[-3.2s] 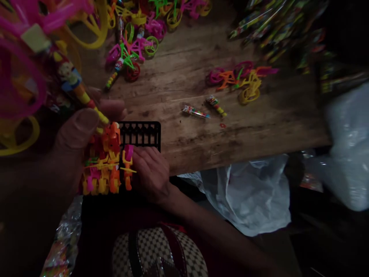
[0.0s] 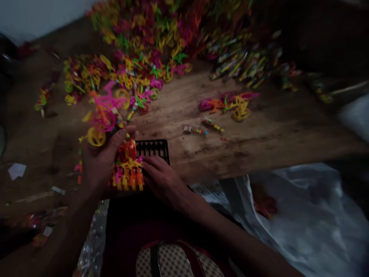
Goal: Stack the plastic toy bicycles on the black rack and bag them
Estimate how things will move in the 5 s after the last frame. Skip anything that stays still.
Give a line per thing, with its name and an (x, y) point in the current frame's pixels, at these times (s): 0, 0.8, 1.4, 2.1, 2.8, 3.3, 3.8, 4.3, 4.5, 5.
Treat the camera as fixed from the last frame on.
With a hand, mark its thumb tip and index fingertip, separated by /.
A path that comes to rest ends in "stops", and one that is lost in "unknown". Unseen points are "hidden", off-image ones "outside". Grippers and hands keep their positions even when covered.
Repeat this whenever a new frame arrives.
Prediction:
pink toy bicycle with yellow wheel: (108, 106) (147, 97) (160, 119) (146, 138) (140, 142) (136, 142) stops
yellow toy bicycle: (97, 127) (117, 107) (120, 94) (95, 101) (105, 102) (102, 99) (149, 116) (164, 164) (153, 165) (153, 170)
left hand: (126, 127)/(126, 127) (142, 117)/(135, 116) (147, 114)/(137, 114) (127, 110)/(122, 110) (135, 114)/(130, 113) (129, 112)/(129, 109) (139, 127)/(146, 109) (143, 141)/(147, 123) stops
right hand: (144, 172)/(135, 166) (151, 115)/(142, 118) (147, 134)/(150, 133) (144, 144)/(140, 150) (142, 145)/(137, 148) (152, 128)/(143, 127) (141, 124)/(134, 128) (158, 169)/(155, 174) (153, 168)/(149, 171) (152, 173)/(149, 178)

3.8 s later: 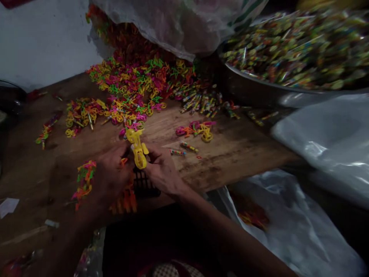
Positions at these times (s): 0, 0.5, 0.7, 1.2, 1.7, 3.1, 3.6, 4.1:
yellow toy bicycle: (138, 148) (156, 185) (147, 186) (147, 192) (140, 193) stops
green and pink toy bicycle with red wheel: (133, 123) (133, 123) (133, 123) (133, 123) (133, 123) (138, 130) (157, 156) (159, 138)
left hand: (132, 156)/(136, 142) (136, 166)/(138, 151) (136, 166)/(139, 151) (135, 166)/(139, 151) (130, 164)/(135, 146) (96, 115)/(91, 124) (92, 125)/(87, 133) (119, 134)/(115, 140)
right hand: (133, 154)/(128, 157) (152, 191)/(150, 196) (148, 190)/(144, 194) (147, 195)/(145, 200) (142, 192)/(139, 194) (144, 136)/(141, 134) (167, 162)/(166, 158) (160, 153)/(158, 159)

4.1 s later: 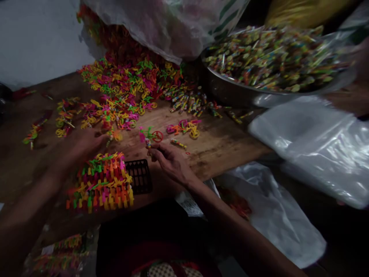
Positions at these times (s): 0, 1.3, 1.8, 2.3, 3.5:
green and pink toy bicycle with red wheel: (150, 136) (136, 159) (130, 163) stops
orange and green toy bicycle with yellow wheels: (114, 134) (122, 138) stops
small colourful candy tube: (109, 142) (116, 144) stops
left hand: (111, 133)/(107, 139) (126, 158)/(127, 149) (126, 156)/(128, 147) (135, 165)/(129, 148) unknown
right hand: (151, 150)/(149, 155) (133, 165)/(133, 172) (131, 167)/(127, 168) (131, 169)/(128, 171) (157, 156)/(157, 156)

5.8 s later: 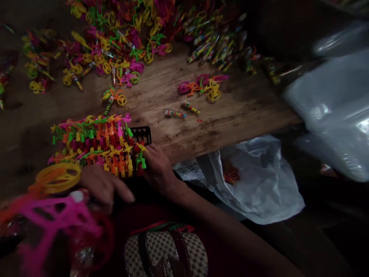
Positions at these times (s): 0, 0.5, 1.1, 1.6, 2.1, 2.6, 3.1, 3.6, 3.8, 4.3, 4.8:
pink and orange toy bicycle with red and yellow wheels: (126, 165) (169, 177) (146, 172) (134, 172) (138, 168) (128, 131) (113, 74) (171, 79) (172, 99) (146, 118) (138, 127)

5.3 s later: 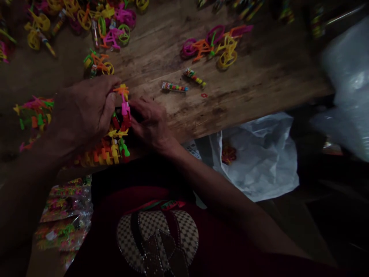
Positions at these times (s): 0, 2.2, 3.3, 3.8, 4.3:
pink and orange toy bicycle with red and yellow wheels: (125, 106) (111, 107) stops
orange and green toy bicycle with yellow wheels: (99, 63) (148, 107) (123, 72) (123, 72) (114, 38)
yellow toy bicycle: hidden (92, 14) hidden (106, 11) outside
small colourful candy tube: (93, 72) (159, 102) (179, 77) (130, 72) hidden
left hand: (117, 95)/(119, 83) (98, 40)/(98, 48) outside/(74, 10) (121, 47)/(111, 33) (124, 39)/(123, 40)
right hand: (122, 113)/(117, 112) (165, 104)/(160, 105) (167, 97)/(168, 98) (128, 82)/(130, 86) unknown

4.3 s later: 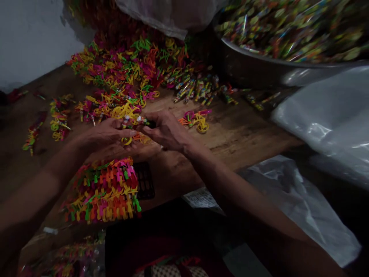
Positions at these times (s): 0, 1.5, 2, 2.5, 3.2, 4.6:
orange and green toy bicycle with yellow wheels: (133, 137) (138, 133) (148, 133) (152, 132) (150, 137) (161, 178)
yellow toy bicycle: (125, 114) (119, 121) (126, 119) (125, 114) (117, 123) (90, 162)
small colourful candy tube: hidden (145, 138) (150, 137) (154, 136) (149, 142) hidden
left hand: (138, 134)/(137, 134) (143, 134)/(138, 134) (151, 133)/(142, 133) (151, 127)/(141, 129) (142, 129)/(143, 127) (122, 160)/(134, 154)

